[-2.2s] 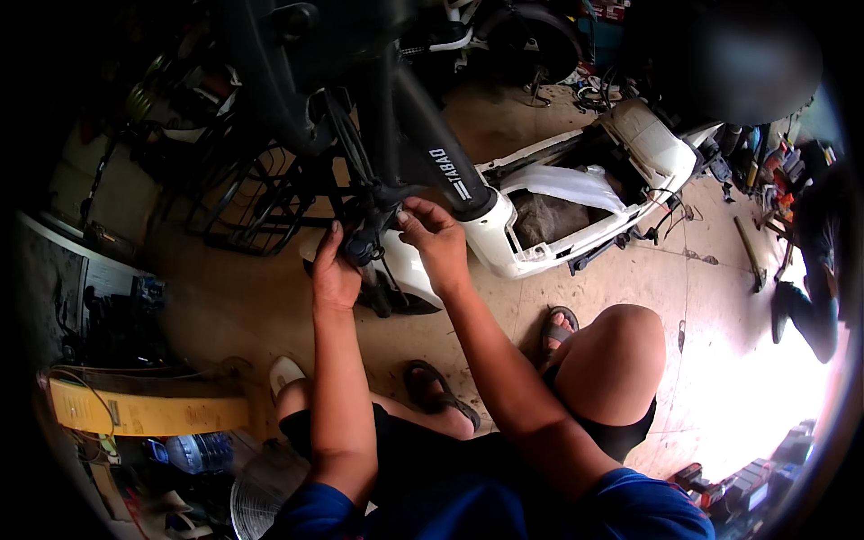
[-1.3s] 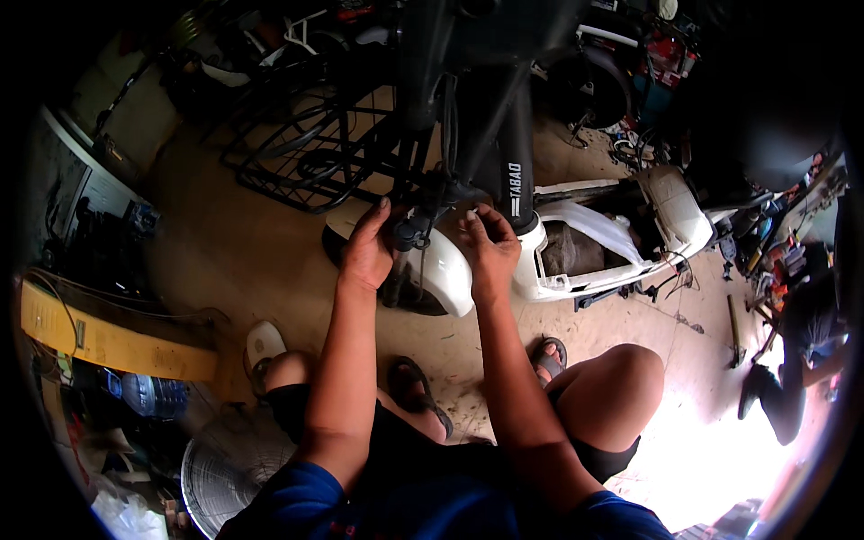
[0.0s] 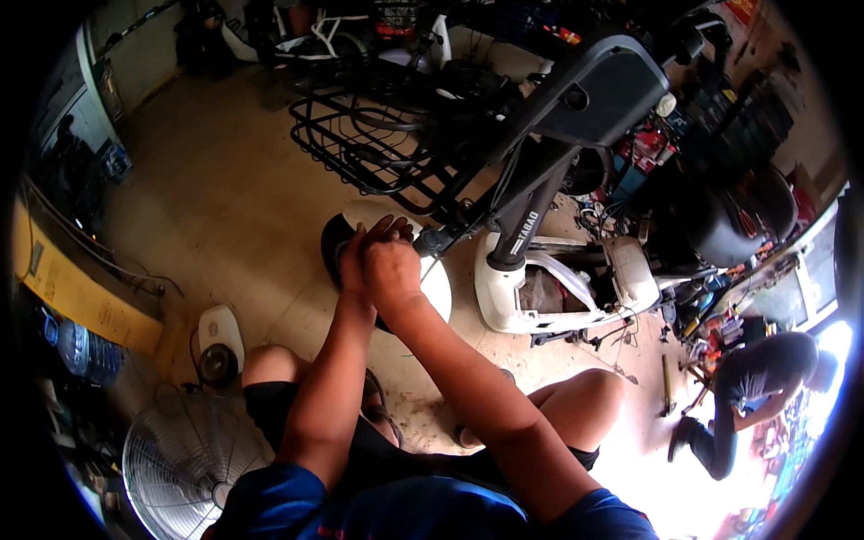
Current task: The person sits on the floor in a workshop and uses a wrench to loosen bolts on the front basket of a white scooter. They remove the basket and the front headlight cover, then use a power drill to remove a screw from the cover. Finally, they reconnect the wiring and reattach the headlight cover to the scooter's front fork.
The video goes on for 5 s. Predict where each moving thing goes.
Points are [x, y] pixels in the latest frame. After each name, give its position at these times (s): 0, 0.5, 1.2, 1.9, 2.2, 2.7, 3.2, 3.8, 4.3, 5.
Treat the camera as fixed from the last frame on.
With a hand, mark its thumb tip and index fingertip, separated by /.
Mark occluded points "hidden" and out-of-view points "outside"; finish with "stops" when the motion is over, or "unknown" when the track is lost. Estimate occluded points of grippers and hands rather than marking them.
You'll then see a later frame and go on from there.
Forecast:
left hand: [358, 227]/[392, 217] [372, 226]/[395, 217] [419, 210]/[432, 215] [412, 212]/[424, 222] [413, 212]/[425, 223] [414, 211]/[426, 219] stops
right hand: [375, 256]/[377, 246] [388, 260]/[392, 242] [475, 250]/[474, 246] [467, 243]/[465, 239] [465, 243]/[463, 241] [467, 244]/[467, 239] [468, 244]/[471, 236] [472, 241]/[471, 237] [475, 240]/[473, 245] [478, 238]/[466, 247]

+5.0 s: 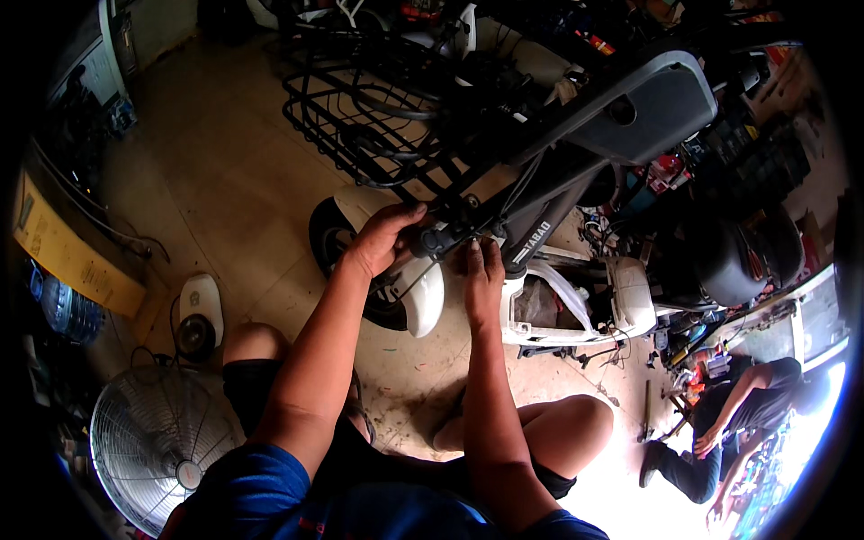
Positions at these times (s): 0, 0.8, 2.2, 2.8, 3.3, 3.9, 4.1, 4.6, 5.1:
handful of small washers and bolts: hidden hidden [363, 245] hidden hidden outside hidden hidden hidden
left hand: [422, 205]/[433, 215] [424, 204]/[433, 216] [346, 208]/[374, 211] [471, 360]/[492, 321] [439, 273]/[444, 258] [386, 275]/[393, 255] [311, 290]/[315, 261] [228, 483]/[221, 470] [344, 533]/[341, 532]
right hand: [480, 241]/[466, 248] [479, 241]/[470, 237] [546, 332]/[520, 327] [506, 349]/[494, 332] [554, 496]/[556, 492] [475, 539]/[481, 539] [505, 499]/[503, 499] [483, 351]/[479, 347] [455, 324]/[451, 320]

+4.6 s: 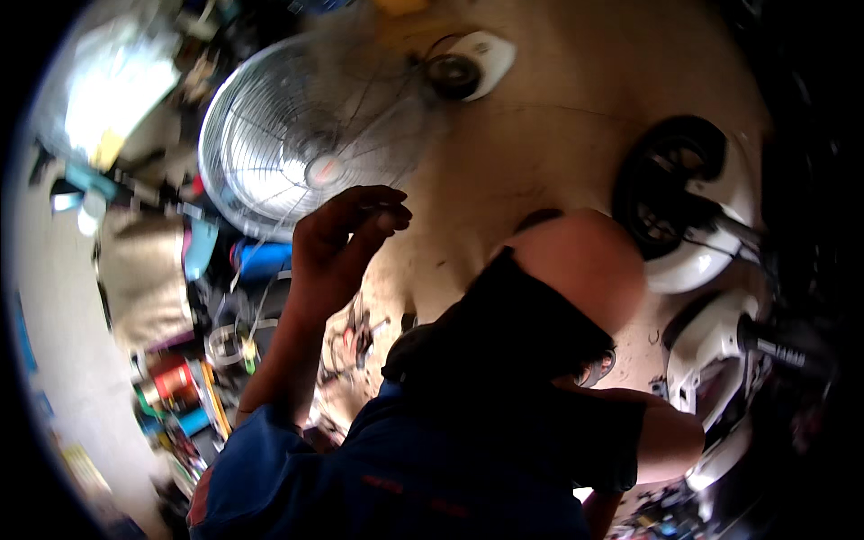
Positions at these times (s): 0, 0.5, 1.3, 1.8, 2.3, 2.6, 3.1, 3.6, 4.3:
small silver wrench: hidden [382, 317] [517, 323] [763, 303] [736, 321] [719, 313] [742, 295] [749, 275] [752, 279]
left hand: [389, 219]/[396, 200] [378, 325]/[376, 322] [376, 221]/[382, 217] [705, 355]/[728, 363] [778, 208]/[772, 200] [782, 220]/[773, 224] [783, 224]/[770, 230] [782, 226]/[769, 226] [781, 233]/[772, 229]
right hand: [642, 343]/[642, 336] [662, 305]/[660, 298] [711, 437]/[716, 427] [757, 330]/[738, 304] [724, 329]/[723, 306] [711, 325]/[709, 306] [736, 302]/[738, 289] [745, 286]/[747, 275] [749, 290]/[748, 275]

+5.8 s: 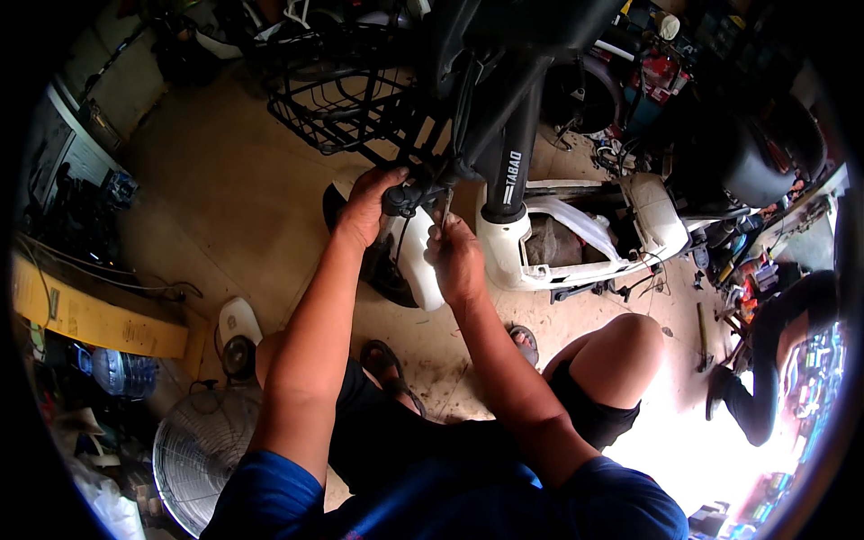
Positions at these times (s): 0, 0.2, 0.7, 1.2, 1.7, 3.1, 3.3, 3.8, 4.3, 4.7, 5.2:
small silver wrench: [445, 211] [445, 212] [464, 208] [451, 203] [451, 202] [455, 208] [465, 209] [451, 202] [454, 204] [464, 210] [450, 199]
left hand: [402, 168]/[406, 174] [403, 169]/[406, 175] [406, 171]/[404, 180] [399, 176]/[400, 182] [405, 190]/[402, 178] stops
right hand: [452, 218]/[439, 219] [451, 217]/[436, 217] [458, 217]/[450, 230] [445, 218]/[435, 228] [447, 211]/[436, 224] [459, 221]/[442, 222] [461, 227]/[460, 214] [441, 227]/[453, 199] [450, 221]/[439, 211] [458, 234]/[466, 212] [439, 230]/[455, 197]

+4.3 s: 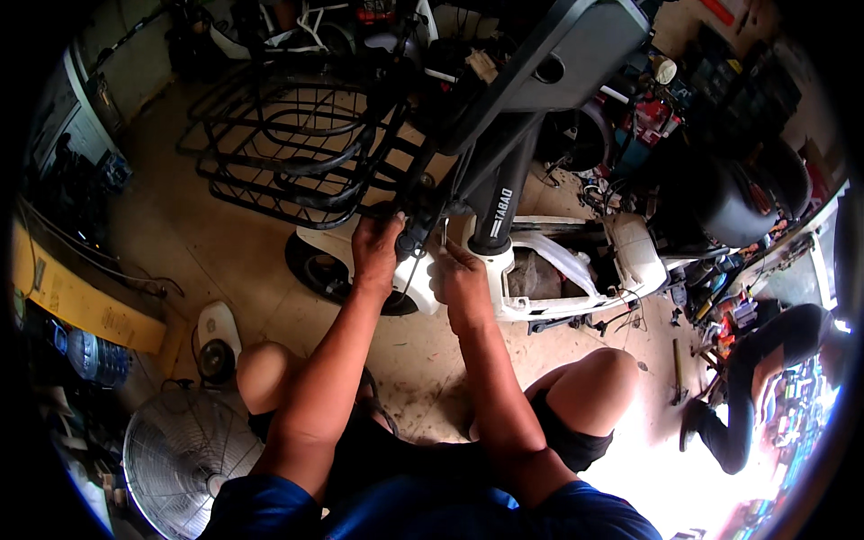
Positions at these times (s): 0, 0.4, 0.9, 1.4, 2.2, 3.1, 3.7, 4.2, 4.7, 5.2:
small silver wrench: [444, 234] [453, 240] [441, 228] [440, 230] [444, 232] [449, 257] [437, 230] [442, 221] [437, 232] [438, 243]
right hand: [440, 249]/[430, 238] [446, 262]/[455, 242] [428, 256]/[446, 227] [429, 263]/[444, 228] [434, 271]/[442, 237] [448, 276]/[440, 265] [433, 243]/[439, 224] [431, 251]/[444, 218] [436, 239]/[428, 238] [437, 243]/[421, 254]

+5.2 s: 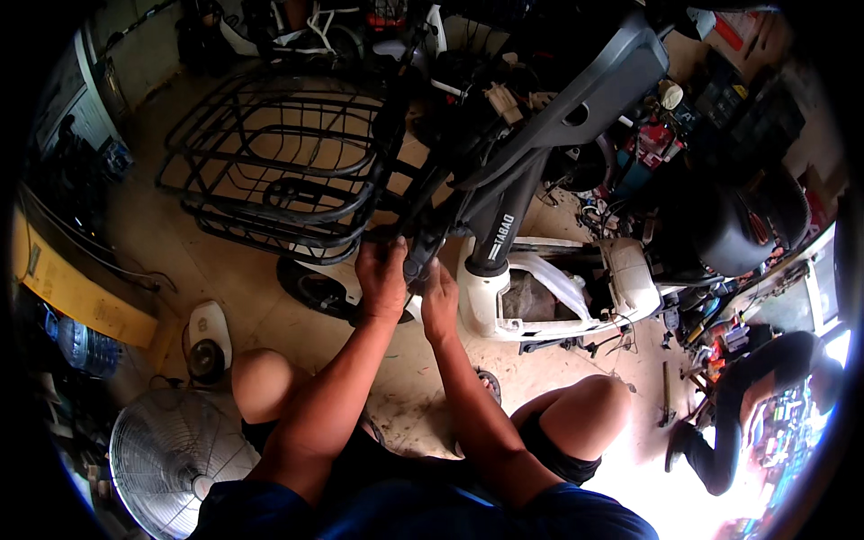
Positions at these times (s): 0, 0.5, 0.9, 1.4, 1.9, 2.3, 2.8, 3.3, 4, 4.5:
small silver wrench: [435, 261] [442, 264] [451, 258] [452, 253] [465, 260] [437, 246] [435, 256] [428, 240] [428, 242] [438, 240]
scooter front fork assembly with black wire basket: [428, 235] [432, 231] [435, 230] [424, 236] [408, 232] [406, 233] [397, 230] [402, 232] [407, 235] [419, 232]
left hand: [399, 239]/[397, 233] [403, 237]/[404, 243] [407, 236]/[412, 246] [397, 235]/[396, 229] [388, 231]/[386, 230] [382, 226]/[381, 227] [375, 225]/[375, 221] [381, 226]/[380, 222] [386, 230]/[384, 227] [399, 235]/[393, 225]
right hand: [435, 261]/[417, 270] [434, 280]/[434, 288] [448, 287]/[446, 286] [443, 280]/[448, 283] [447, 270]/[443, 258] [426, 270]/[431, 238] [444, 264]/[426, 265] [434, 248]/[424, 243] [433, 245]/[415, 251] [436, 245]/[417, 238]

